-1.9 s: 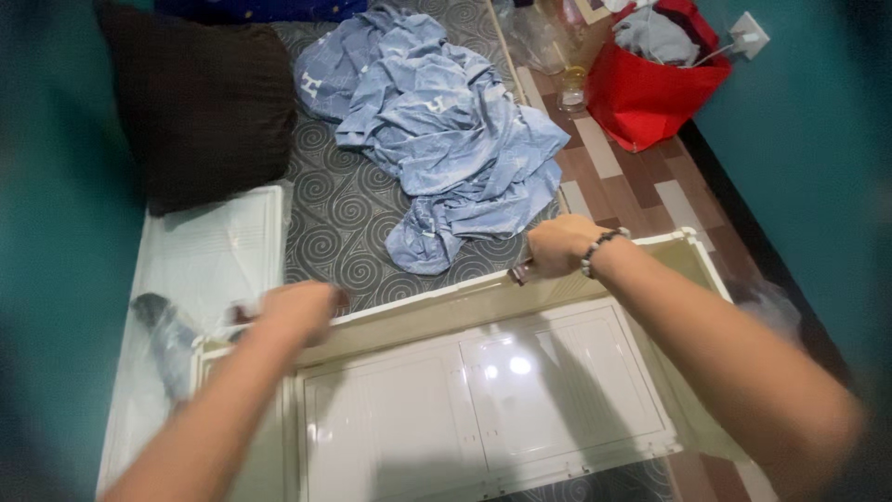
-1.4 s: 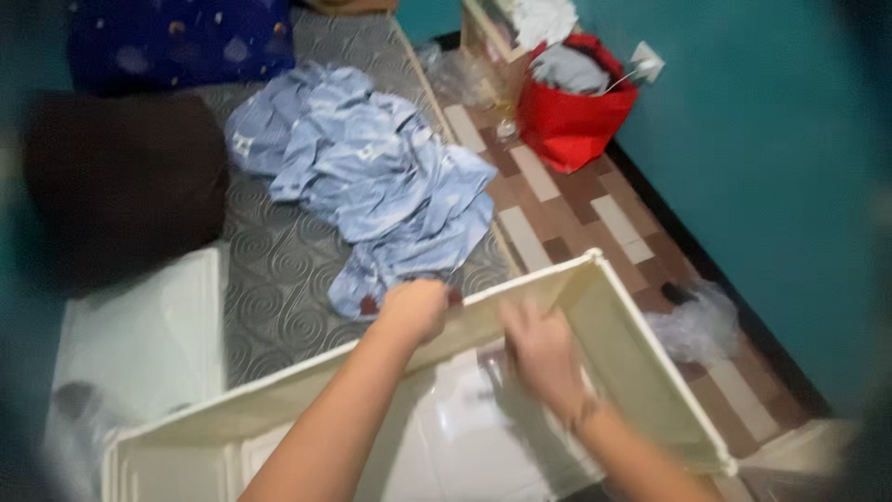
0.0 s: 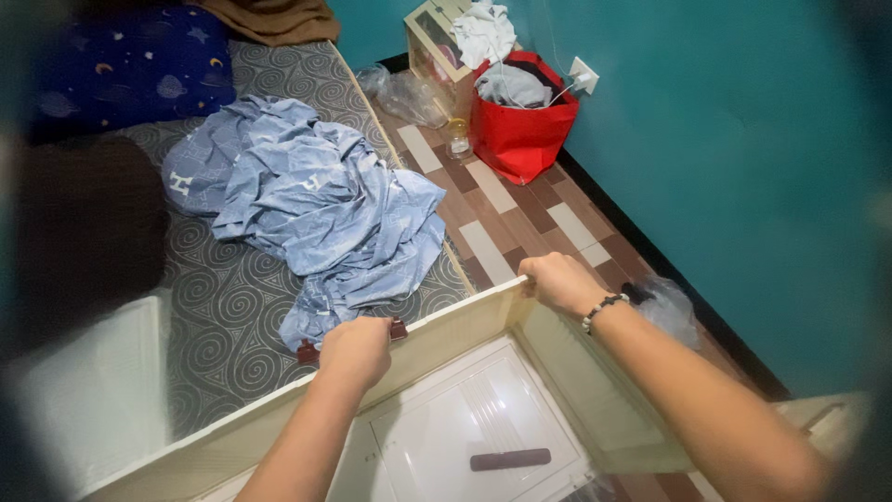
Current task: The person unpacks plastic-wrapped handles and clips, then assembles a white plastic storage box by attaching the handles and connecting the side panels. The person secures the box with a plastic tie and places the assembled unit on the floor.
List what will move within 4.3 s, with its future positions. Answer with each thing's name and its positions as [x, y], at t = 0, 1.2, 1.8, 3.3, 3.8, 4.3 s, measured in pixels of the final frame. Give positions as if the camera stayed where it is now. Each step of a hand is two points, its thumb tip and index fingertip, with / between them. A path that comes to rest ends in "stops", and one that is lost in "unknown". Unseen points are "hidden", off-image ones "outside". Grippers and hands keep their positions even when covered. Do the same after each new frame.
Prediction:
white plastic storage box: [432, 432] [458, 419] [457, 405] [386, 445] [373, 438] [377, 433]
brown plastic handle: [353, 342] [469, 269] hidden outside outside outside
left hand: [374, 349]/[387, 335] [505, 249]/[492, 269] [508, 310]/[512, 315] [129, 500]/[108, 471] outside/[111, 466] [109, 489]/[110, 456]
right hand: [524, 292]/[529, 283] [502, 334]/[500, 313] [493, 321]/[503, 292] outside/[127, 483] [142, 466]/[151, 457] [142, 465]/[144, 461]

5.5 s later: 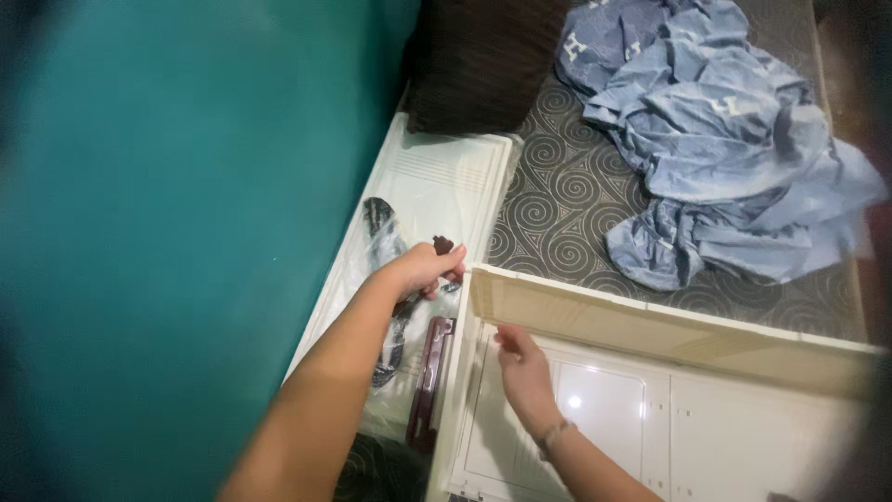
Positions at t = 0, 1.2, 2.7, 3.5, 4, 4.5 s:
white plastic storage box: [662, 404] [652, 423] [687, 458] stops
brown plastic handle: [429, 271] [428, 271] outside hidden hidden hidden
left hand: [464, 249]/[461, 273] [455, 264]/[443, 279] outside outside [571, 388]/[556, 349] [564, 400]/[549, 352]
right hand: [501, 347]/[498, 329] [498, 394]/[499, 358] outside [713, 470]/[724, 409] [714, 471]/[727, 394] [710, 467]/[714, 385]

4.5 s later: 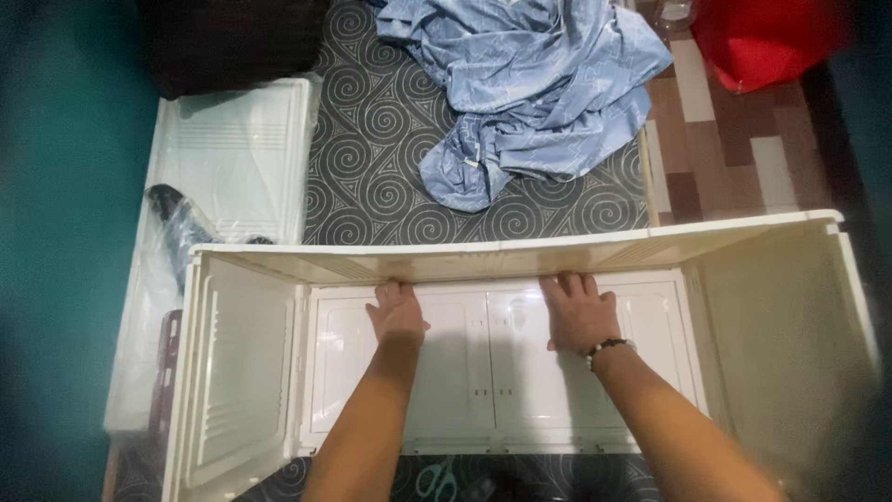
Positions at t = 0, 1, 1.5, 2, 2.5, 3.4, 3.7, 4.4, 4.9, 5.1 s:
brown plastic handle: hidden [461, 498] [515, 378] [509, 361] [507, 357] stops
left hand: [426, 326]/[405, 284] [479, 481]/[474, 473] [514, 413]/[506, 394] [511, 389]/[510, 389] [509, 391]/[505, 387] [507, 390]/[504, 391] [513, 388]/[507, 390] [508, 379]/[502, 383] [476, 321]/[475, 305] [484, 288]/[487, 291]
right hand: [548, 351]/[545, 274] [547, 487]/[543, 477] [519, 362]/[512, 353] [512, 344]/[508, 343] [505, 329]/[512, 327] [498, 326]/[510, 327] [501, 323]/[510, 325] [498, 325]/[514, 337] [509, 326]/[511, 332] [510, 326]/[509, 332]

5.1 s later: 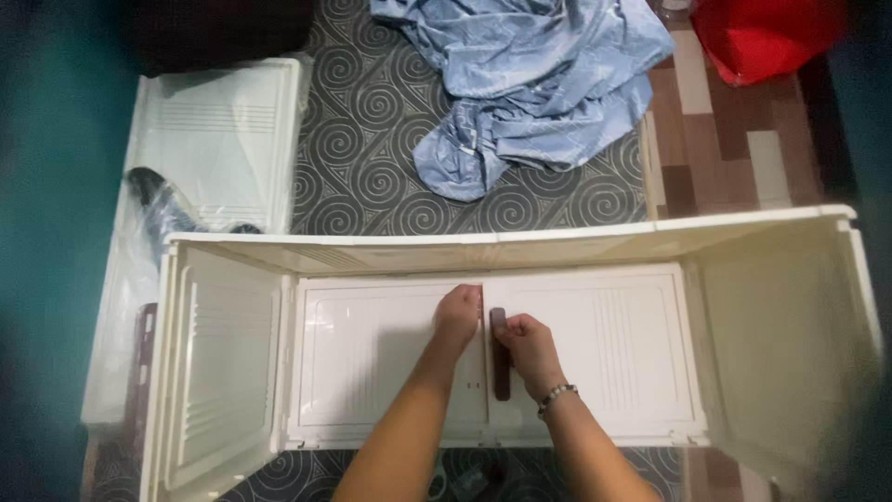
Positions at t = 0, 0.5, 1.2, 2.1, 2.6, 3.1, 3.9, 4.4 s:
brown plastic handle: [488, 484] [488, 484] [488, 484] [488, 484] [488, 484] [486, 499] [486, 410] [492, 409]
left hand: [475, 287]/[478, 289] [490, 302]/[492, 320] [505, 386]/[500, 381] [502, 311]/[489, 318] [473, 349]/[465, 334] [495, 461]/[499, 447] [452, 322]/[470, 315] [456, 331]/[470, 320]
right hand: [500, 327]/[500, 334] [503, 323]/[501, 336] [510, 397]/[506, 386] [507, 403]/[508, 393] [501, 479]/[488, 461] [501, 441]/[496, 420] [480, 378]/[477, 382] [481, 383]/[480, 383]

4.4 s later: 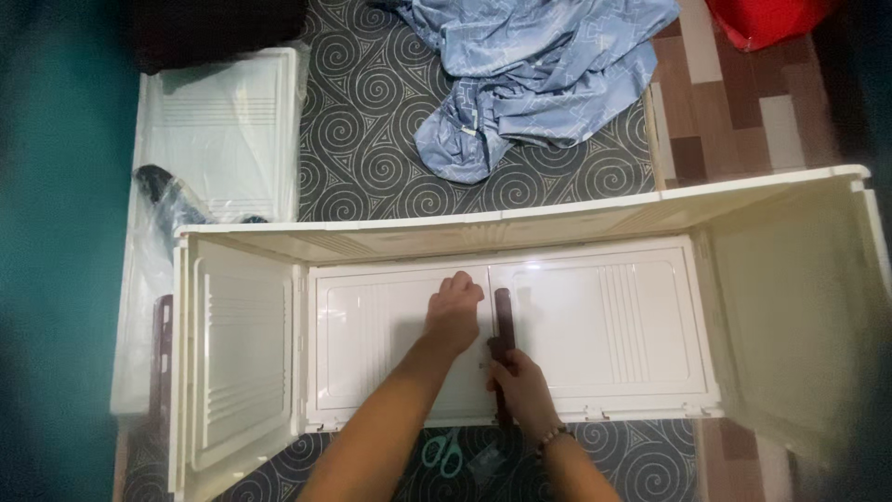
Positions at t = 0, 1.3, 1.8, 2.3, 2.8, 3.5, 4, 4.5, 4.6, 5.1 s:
brown plastic handle: [502, 383] [476, 344] [482, 338] [484, 328] [487, 319] [488, 320] [480, 337] [476, 351] stops
left hand: [466, 314]/[479, 302] [440, 299]/[453, 286] [444, 295]/[459, 284] [488, 300]/[480, 296] [487, 295]/[475, 294] [488, 294]/[478, 293] [474, 266]/[468, 261] [476, 284]/[470, 264] stops
right hand: [493, 364]/[492, 365] [476, 320]/[470, 334] [484, 314]/[479, 327] [484, 305]/[487, 313] [487, 323]/[488, 339] [488, 326]/[486, 336] [474, 355]/[489, 337] [466, 389]/[483, 379] [468, 387]/[489, 377] [468, 389]/[483, 367]

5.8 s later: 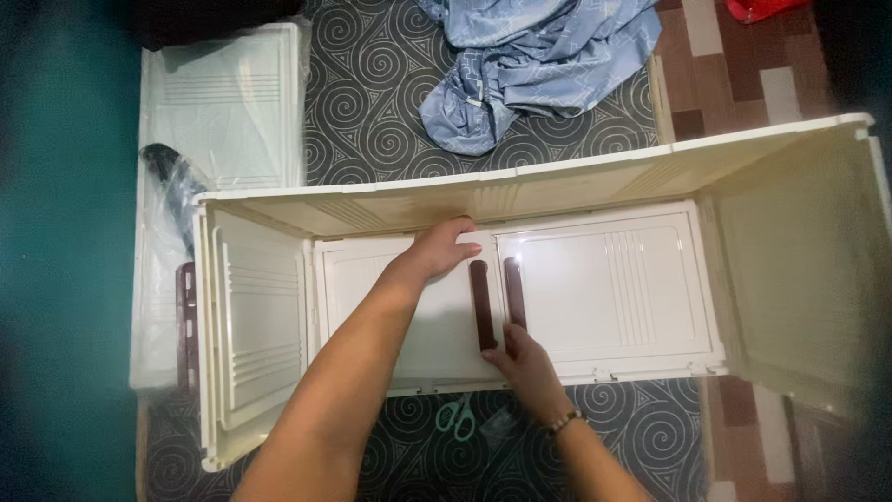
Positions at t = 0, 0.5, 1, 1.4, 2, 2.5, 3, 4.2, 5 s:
white plastic storage box: [516, 282] [516, 282] [516, 282] [516, 282] [524, 293] [524, 314] [524, 298] [519, 295] [502, 275]
brown plastic handle: [514, 297] [514, 297] [514, 297] [514, 297] [514, 297] [514, 297] [528, 298] [579, 292] [858, 234]
brown plastic handle: [482, 305] [484, 305] [485, 311] [491, 314] [482, 308] [341, 313] [162, 320] stops
left hand: [479, 251]/[472, 235] [480, 251]/[474, 232] [483, 268]/[481, 242] [485, 282]/[489, 245] [502, 298]/[466, 233] [375, 315]/[345, 257] [207, 354]/[205, 291] [423, 318]/[441, 306] [734, 380]/[800, 326]
right hand: [484, 353]/[491, 337] [487, 346]/[498, 330] [481, 330]/[480, 316] [483, 326]/[481, 311] [484, 347]/[478, 319] [464, 357]/[460, 334] [530, 350]/[536, 340] [579, 335]/[585, 321] [627, 387]/[641, 375]

